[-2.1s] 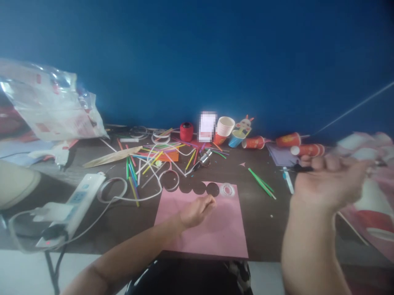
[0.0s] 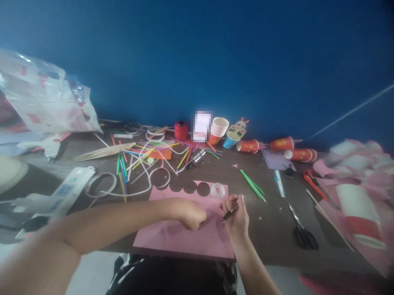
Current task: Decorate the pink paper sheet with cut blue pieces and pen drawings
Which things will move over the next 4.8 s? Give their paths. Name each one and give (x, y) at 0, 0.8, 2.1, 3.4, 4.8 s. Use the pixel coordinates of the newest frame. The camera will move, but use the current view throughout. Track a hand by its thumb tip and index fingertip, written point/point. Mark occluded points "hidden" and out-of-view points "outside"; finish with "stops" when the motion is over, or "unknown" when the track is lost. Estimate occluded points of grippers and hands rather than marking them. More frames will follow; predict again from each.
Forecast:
black and silver pen: (233, 210) (233, 179) (207, 170) (230, 174) (239, 209)
left hand: (196, 222)/(194, 223) (216, 214)/(223, 196) (212, 213)/(220, 196) (210, 212)/(221, 195) (206, 207)/(220, 187)
right hand: (240, 195)/(233, 200) (242, 169)/(237, 174) (202, 166)/(206, 173) (232, 163)/(231, 170) (236, 207)/(231, 206)

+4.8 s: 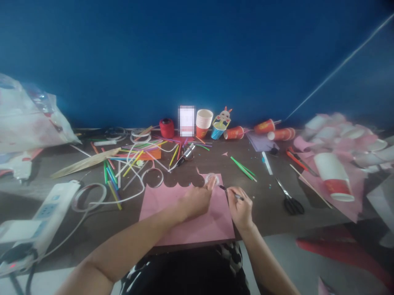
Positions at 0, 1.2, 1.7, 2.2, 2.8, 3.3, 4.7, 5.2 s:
black and silver pen: (233, 193) (222, 204) (222, 205) (220, 207) (217, 211) (220, 211) (197, 172) (238, 177)
left hand: (203, 198)/(214, 177) (202, 196)/(212, 177) (201, 196)/(213, 177) (203, 196)/(215, 178) (201, 197)/(214, 179) (201, 196)/(213, 180) (206, 208)/(218, 191) (204, 200)/(211, 178)
right hand: (230, 192)/(226, 192) (220, 206)/(215, 201) (221, 208)/(214, 203) (217, 207)/(211, 202) (214, 208)/(206, 202) (218, 209)/(210, 203) (190, 173)/(195, 175) (241, 168)/(233, 175)

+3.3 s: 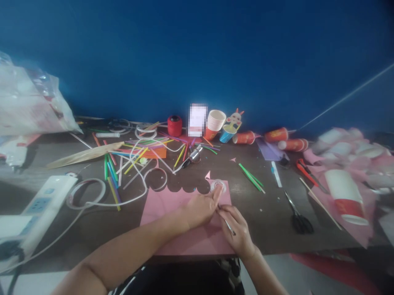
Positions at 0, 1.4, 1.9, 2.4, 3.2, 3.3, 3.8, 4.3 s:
black and silver pen: (226, 222) (203, 177) (252, 189) (236, 198) (227, 200) (227, 200) (255, 162) (251, 158)
small white tape roll: (219, 188) (219, 188) (219, 188) (219, 188) (219, 188) (219, 188) (219, 188) (225, 171)
left hand: (207, 204)/(222, 187) (210, 215)/(224, 199) (209, 208)/(219, 185) (204, 204)/(215, 179) (205, 203)/(214, 178) (205, 203)/(215, 178) (206, 202)/(215, 174) (205, 200)/(209, 170)
right hand: (225, 220)/(217, 213) (197, 178)/(202, 180) (258, 182)/(247, 187) (243, 191)/(236, 197) (225, 194)/(220, 202) (225, 196)/(218, 202) (272, 170)/(261, 169) (225, 176)/(230, 157)

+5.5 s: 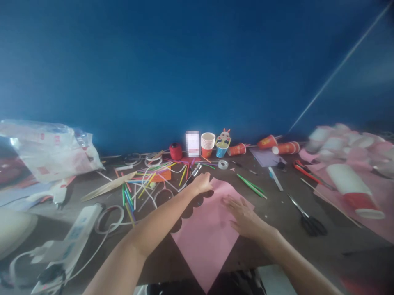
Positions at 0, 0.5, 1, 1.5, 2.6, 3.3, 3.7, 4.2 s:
pink paper sheet with scalloped edge: (211, 226) (226, 221) (223, 211) (230, 197) (229, 192) (227, 189) stops
black-handled scissors: (309, 220) (309, 220) (307, 215) (293, 206) (207, 210) stops
left hand: (213, 189)/(212, 178) (211, 182)/(205, 184) (201, 179)/(198, 181) (201, 184)/(201, 184) (203, 194)/(203, 196) (203, 195)/(203, 198) stops
right hand: (235, 221)/(222, 203) (230, 205)/(223, 201) (305, 214)/(305, 214) (294, 211)/(293, 212) (204, 213)/(203, 220) stops

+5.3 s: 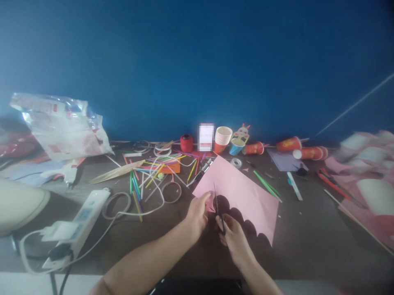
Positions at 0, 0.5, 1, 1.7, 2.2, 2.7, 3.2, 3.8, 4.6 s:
pink paper sheet with scalloped edge: (240, 195) (240, 196) (240, 194) (239, 191) (241, 192) (240, 189) (241, 199) (241, 208) (244, 213)
black-handled scissors: (219, 213) (220, 213) (222, 212) (228, 214) (228, 213) (229, 212) (231, 211) (233, 211) (237, 211)
left hand: (212, 192)/(213, 197) (211, 193)/(212, 197) (211, 193)/(212, 196) (210, 189)/(210, 189) (211, 189)/(212, 190) (210, 189)/(211, 191) (212, 188)/(212, 189) (214, 189)/(213, 190) (213, 190)/(213, 192)
right hand: (217, 215)/(218, 224) (219, 216)/(221, 225) (221, 216)/(224, 225) (225, 215)/(228, 225) (226, 214)/(230, 225) (228, 214)/(231, 224) (231, 214)/(233, 222) (233, 212)/(241, 224) (236, 211)/(242, 222)

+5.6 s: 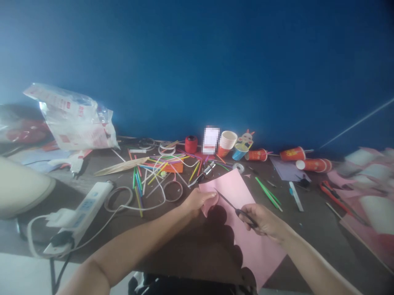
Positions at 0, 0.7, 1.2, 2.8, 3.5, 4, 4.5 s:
pink paper sheet with scalloped edge: (247, 225) (250, 228) (251, 229) hidden (255, 241) (252, 242) (251, 242)
right hand: (237, 213)/(243, 220) (238, 213)/(243, 217) (238, 213)/(244, 216) (241, 213)/(246, 215) (238, 211)/(240, 212) stops

